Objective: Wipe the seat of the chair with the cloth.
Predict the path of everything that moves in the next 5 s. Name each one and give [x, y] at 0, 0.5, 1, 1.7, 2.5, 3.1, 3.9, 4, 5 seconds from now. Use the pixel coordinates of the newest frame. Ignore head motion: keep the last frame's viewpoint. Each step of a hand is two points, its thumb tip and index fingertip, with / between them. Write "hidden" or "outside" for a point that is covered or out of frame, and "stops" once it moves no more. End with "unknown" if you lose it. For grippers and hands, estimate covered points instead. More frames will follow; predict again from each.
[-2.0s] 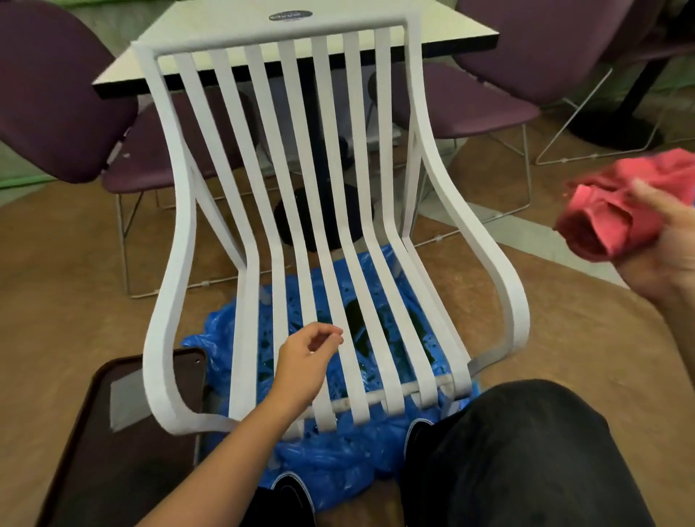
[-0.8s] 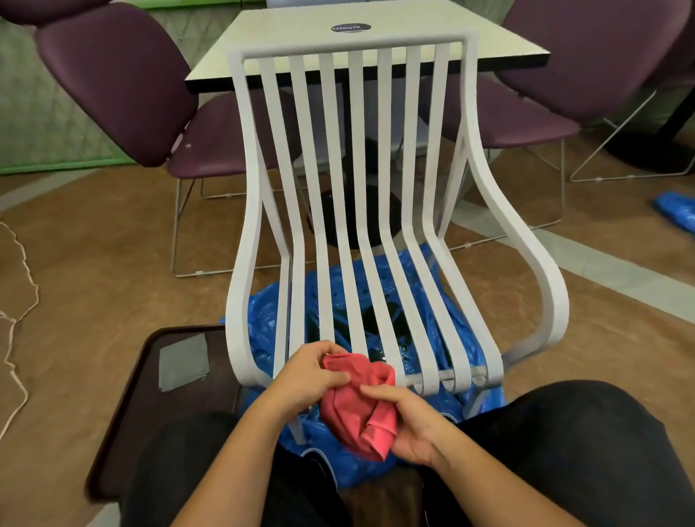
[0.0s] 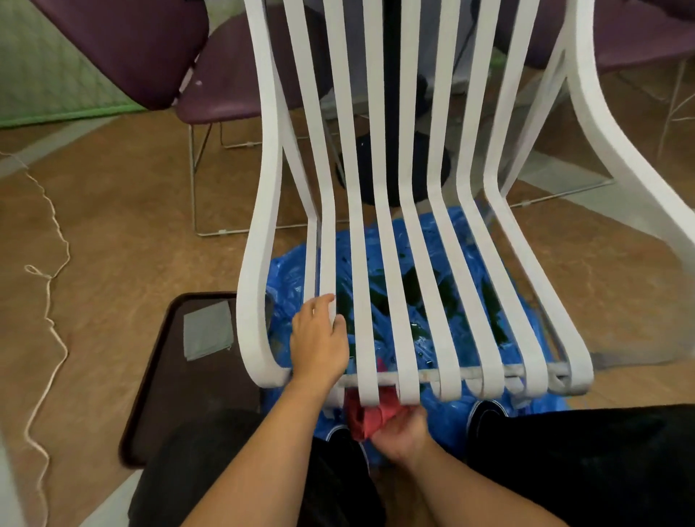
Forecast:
red cloth: [372, 409] [346, 382] [359, 374] [455, 366] [387, 374] [342, 378] [421, 370] [449, 364] [509, 352]
left hand: [336, 314]/[335, 296] [327, 310]/[330, 293] [327, 308]/[329, 293] [326, 308]/[328, 293] [327, 308]/[328, 294] [326, 309]/[328, 293] [330, 307]/[332, 293] [330, 307]/[331, 293] [332, 317]/[318, 296]
right hand: [402, 392]/[377, 382] [364, 383]/[342, 376] [371, 370]/[362, 370] [483, 391]/[459, 374] [402, 367]/[383, 366] [355, 386]/[339, 376] [445, 374]/[425, 360] [479, 375]/[460, 360] [543, 378]/[525, 356]

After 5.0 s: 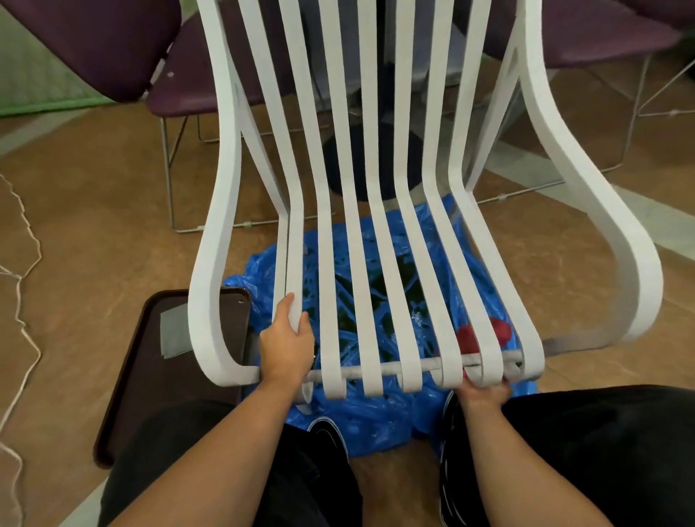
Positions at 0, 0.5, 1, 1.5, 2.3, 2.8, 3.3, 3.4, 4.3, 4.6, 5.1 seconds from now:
red cloth: [478, 340] [461, 355] [383, 365] [311, 377] [393, 358] [498, 357] [471, 345] [467, 348] [343, 362] [310, 397] [368, 395]
right hand: [509, 364]/[492, 344] [457, 338]/[452, 341] [381, 353]/[383, 343] [319, 376]/[303, 373] [426, 367]/[402, 351] [520, 384]/[500, 359] [507, 362]/[486, 342] [502, 359]/[480, 342] [353, 361]/[333, 357] [330, 373]/[309, 370] [396, 375]/[370, 360]

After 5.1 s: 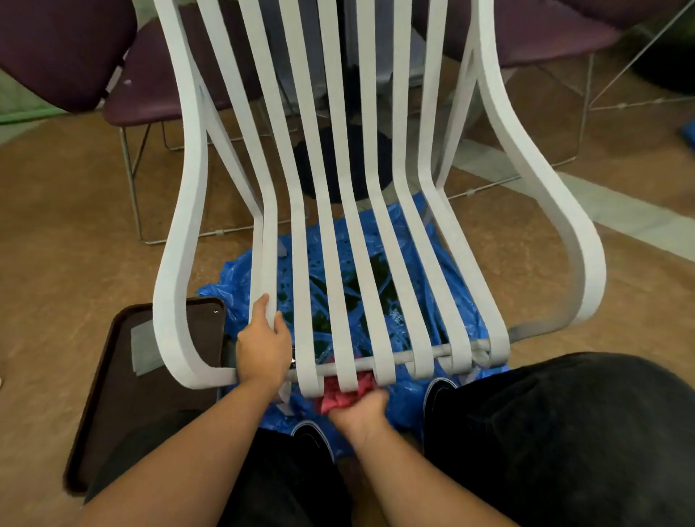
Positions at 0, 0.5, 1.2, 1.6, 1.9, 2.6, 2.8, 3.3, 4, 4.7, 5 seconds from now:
red cloth: [345, 394] [351, 394] [362, 373] [362, 385] [364, 434] [393, 346] [400, 353] [351, 351] [338, 377] [459, 356] [418, 389]
right hand: [372, 372]/[346, 360] [359, 387]/[353, 385] [363, 376]/[354, 386] [343, 392]/[347, 393] [363, 416]/[359, 420] [420, 352]/[398, 337] [424, 351]/[410, 341] [378, 341]/[353, 344] [368, 361]/[340, 359] [488, 359]/[471, 333] [436, 362]/[422, 349]

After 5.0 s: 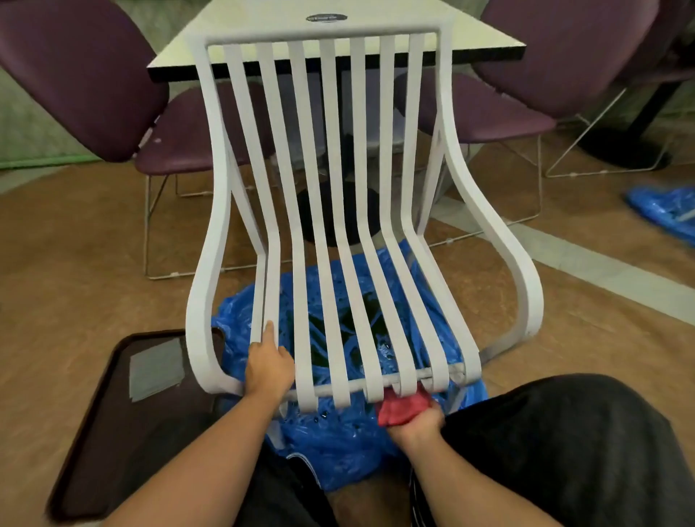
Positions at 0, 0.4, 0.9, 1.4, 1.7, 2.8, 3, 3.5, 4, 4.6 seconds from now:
red cloth: [403, 406] [375, 420] [346, 370] [335, 354] [332, 358] [336, 355] [317, 352] [188, 349] [119, 366] [160, 378]
left hand: [281, 344]/[269, 319] [298, 349]/[297, 335] [294, 317]/[349, 350] [310, 345]/[321, 331] [319, 345]/[318, 331] [279, 341]/[274, 354] [282, 330]/[293, 329] [184, 364]/[193, 336] [105, 351]/[115, 351] [151, 377]/[151, 378]
right hand: [419, 381]/[407, 370] [397, 387]/[366, 391] [372, 349]/[358, 340] [359, 341]/[352, 316] [360, 334]/[344, 320] [390, 320]/[370, 328] [360, 311]/[342, 319] [182, 301]/[171, 279] [120, 298]/[114, 297] [121, 317]/[134, 306]

